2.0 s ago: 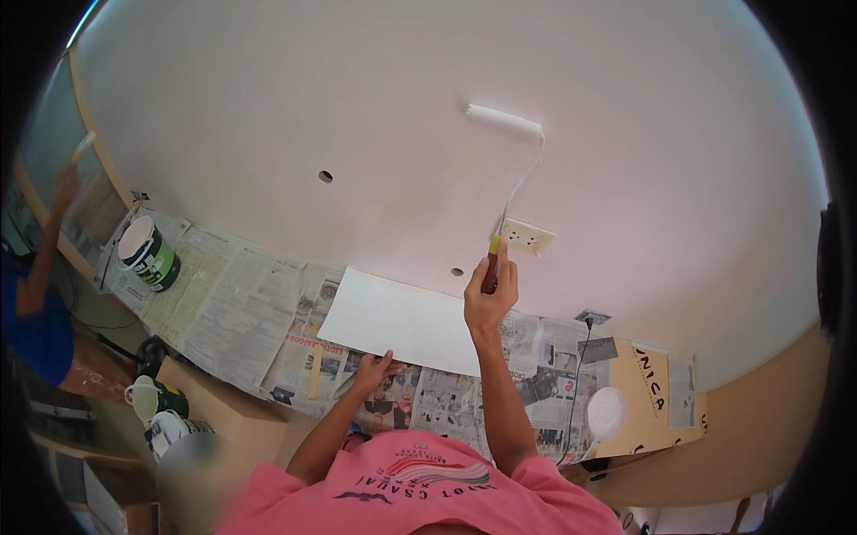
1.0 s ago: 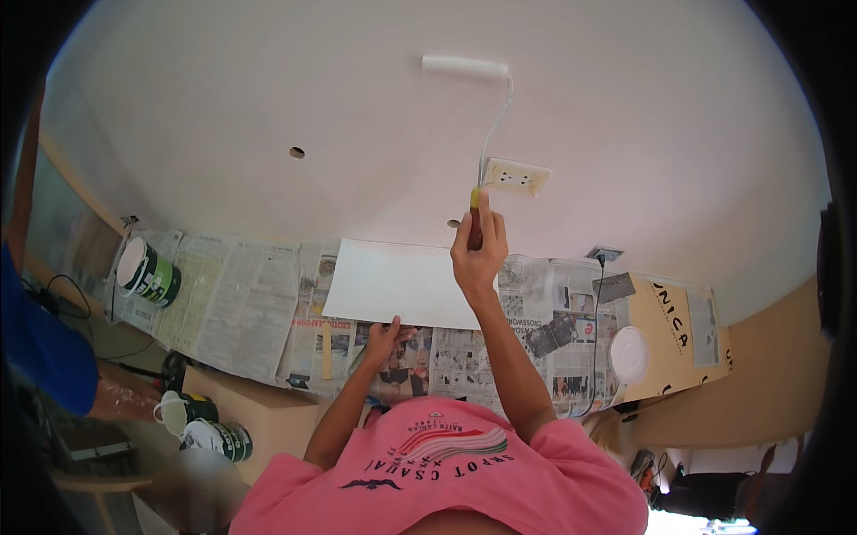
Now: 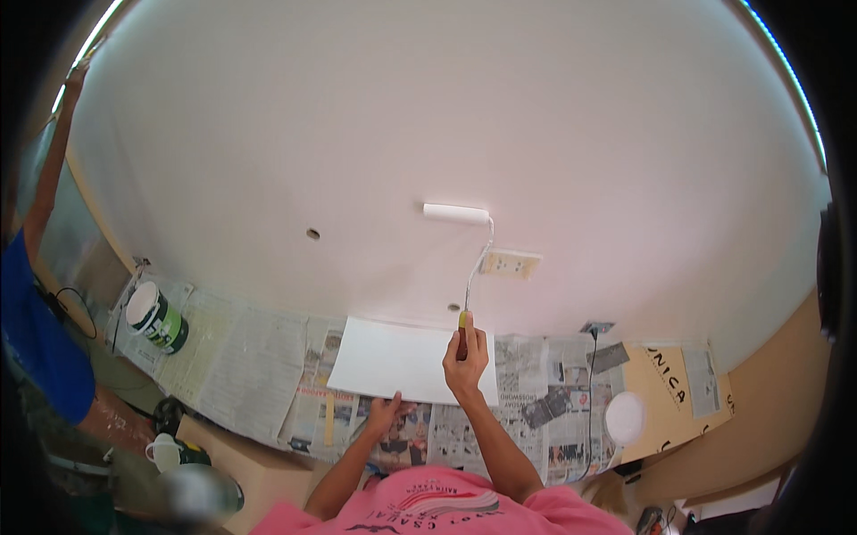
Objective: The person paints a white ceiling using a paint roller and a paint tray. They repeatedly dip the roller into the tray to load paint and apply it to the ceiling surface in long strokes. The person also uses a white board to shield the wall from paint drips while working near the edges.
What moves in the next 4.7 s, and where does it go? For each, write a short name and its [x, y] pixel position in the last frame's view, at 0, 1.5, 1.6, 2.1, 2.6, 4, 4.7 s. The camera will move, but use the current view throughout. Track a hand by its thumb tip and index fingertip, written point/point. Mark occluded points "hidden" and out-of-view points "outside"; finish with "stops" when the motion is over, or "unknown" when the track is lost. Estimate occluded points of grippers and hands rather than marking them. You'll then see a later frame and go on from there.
paint roller with red and yellow handle: [473, 276] [467, 296] [463, 312] [467, 284] [461, 324] [459, 352] [457, 349]
right hand: [458, 335]/[470, 312] [451, 361]/[464, 335] [452, 369]/[465, 344] [452, 345]/[465, 320] [448, 380]/[459, 357] [456, 391]/[463, 372] [461, 375]/[467, 363]

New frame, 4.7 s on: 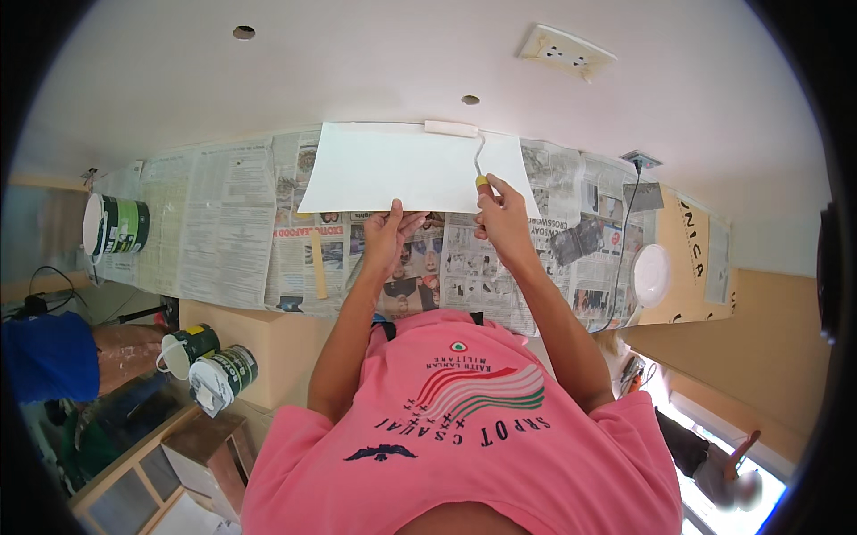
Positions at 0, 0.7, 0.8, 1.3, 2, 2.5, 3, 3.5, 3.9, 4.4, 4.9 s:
paint roller with red and yellow handle: [477, 158] [473, 143] [476, 137] [478, 127] [495, 119] [460, 164] [483, 82] [471, 128] outside hidden hidden
left hand: [396, 199]/[413, 206] [406, 211]/[417, 215] [406, 214]/[417, 217] [408, 218]/[419, 220] [407, 216]/[417, 218] [404, 218]/[412, 221] [403, 215]/[410, 215] [406, 217]/[411, 212] [408, 215]/[413, 212] [409, 211]/[413, 209] [407, 208]/[414, 206]
right hand: [484, 196]/[489, 178] [490, 175]/[496, 159] [501, 174]/[507, 155] [519, 160]/[519, 147] [529, 228]/[536, 186] [452, 240]/[467, 208] [459, 174]/[483, 139] [458, 201]/[474, 174] [488, 88]/[522, 45] unknown

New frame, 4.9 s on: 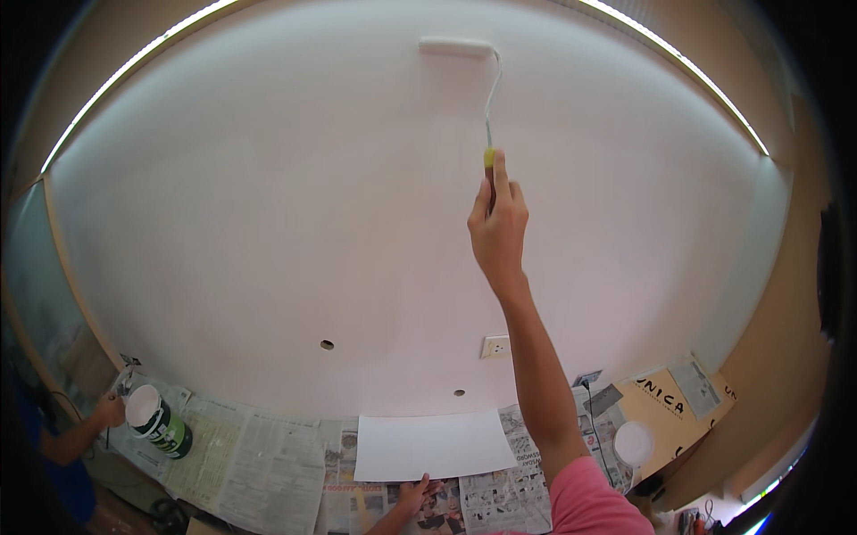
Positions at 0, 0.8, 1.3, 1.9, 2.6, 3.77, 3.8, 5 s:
paint roller with red and yellow handle: [487, 110] [494, 64] [499, 54] [529, 135] [560, 96] [563, 82] [554, 97] [521, 208]
right hand: [485, 185]/[500, 150] [497, 133]/[507, 103] [510, 119]/[517, 93] [533, 209]/[542, 177] [569, 161]/[574, 136] [570, 145]/[571, 122] [568, 158]/[569, 133] [522, 291]/[532, 256]

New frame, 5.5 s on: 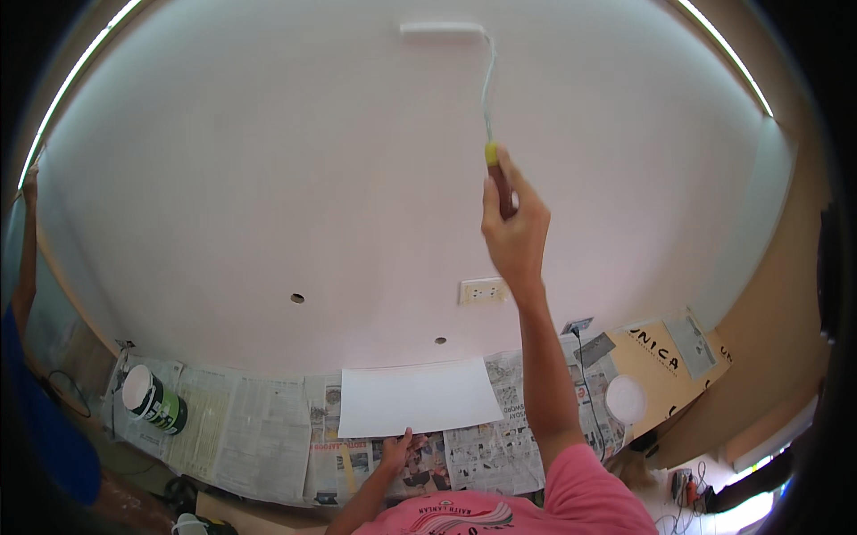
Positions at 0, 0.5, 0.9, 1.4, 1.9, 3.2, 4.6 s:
paint roller with red and yellow handle: [483, 96] [477, 293] [484, 234] [475, 325] [479, 320] [496, 295] [519, 68]
right hand: [490, 181]/[500, 146] [476, 359]/[485, 335] [487, 316]/[496, 287] [474, 382]/[481, 360] [483, 376]/[489, 355] [494, 360]/[502, 338] [519, 145]/[530, 113]

